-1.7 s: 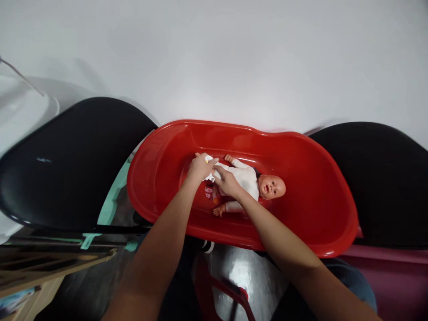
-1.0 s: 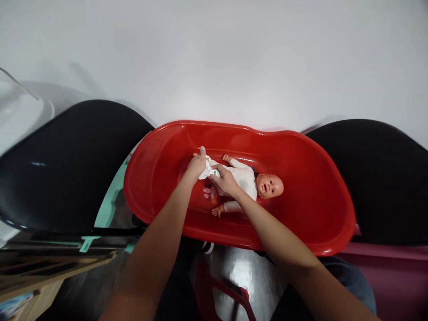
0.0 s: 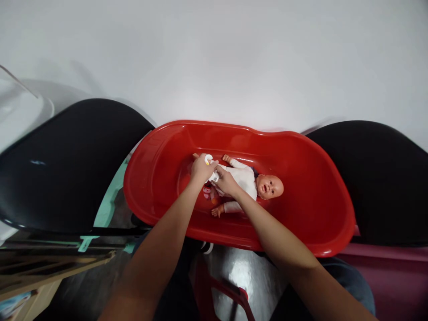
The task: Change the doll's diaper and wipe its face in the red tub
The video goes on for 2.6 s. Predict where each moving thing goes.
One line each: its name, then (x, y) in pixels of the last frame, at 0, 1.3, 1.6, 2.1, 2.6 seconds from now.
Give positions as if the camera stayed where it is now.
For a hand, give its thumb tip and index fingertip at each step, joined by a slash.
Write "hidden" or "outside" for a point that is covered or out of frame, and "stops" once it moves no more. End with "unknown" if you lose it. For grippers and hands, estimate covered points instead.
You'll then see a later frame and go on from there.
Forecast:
left hand: (217, 161)/(211, 159) (215, 151)/(209, 153) (215, 156)/(206, 150) (211, 161)/(209, 152) (215, 163)/(211, 157)

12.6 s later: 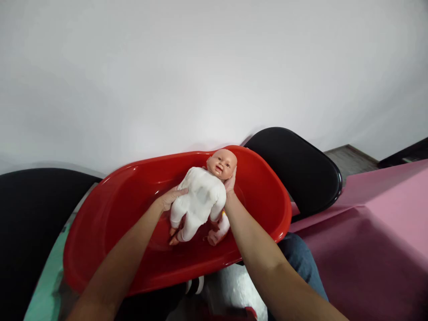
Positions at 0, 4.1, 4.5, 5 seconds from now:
baby doll with white body: (202, 196) outside outside outside
left hand: (193, 188)/(194, 189) outside outside outside
right hand: (235, 163)/(212, 160) outside unknown

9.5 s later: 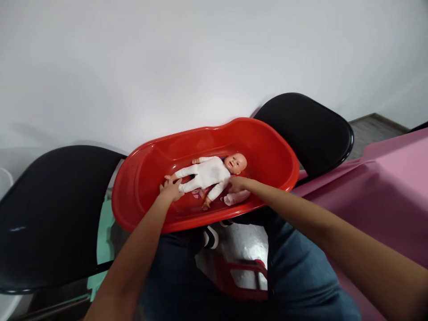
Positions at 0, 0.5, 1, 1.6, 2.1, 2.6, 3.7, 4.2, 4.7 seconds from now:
white printed washcloth: (236, 197) (230, 181) (220, 165) (218, 168) (213, 167) (212, 168) (218, 164) (218, 164) (214, 163)

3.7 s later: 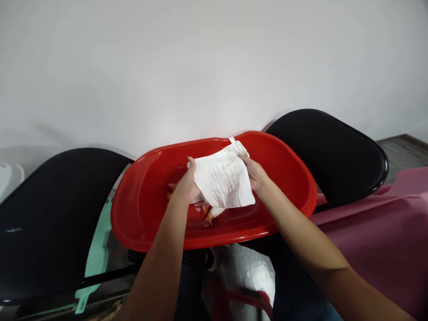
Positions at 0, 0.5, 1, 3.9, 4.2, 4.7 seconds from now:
white printed washcloth: (224, 178) (224, 178) (220, 176) hidden (245, 165) (245, 167)
right hand: (234, 155)/(227, 158) (240, 165)/(236, 160) (244, 161)/(245, 161) unknown

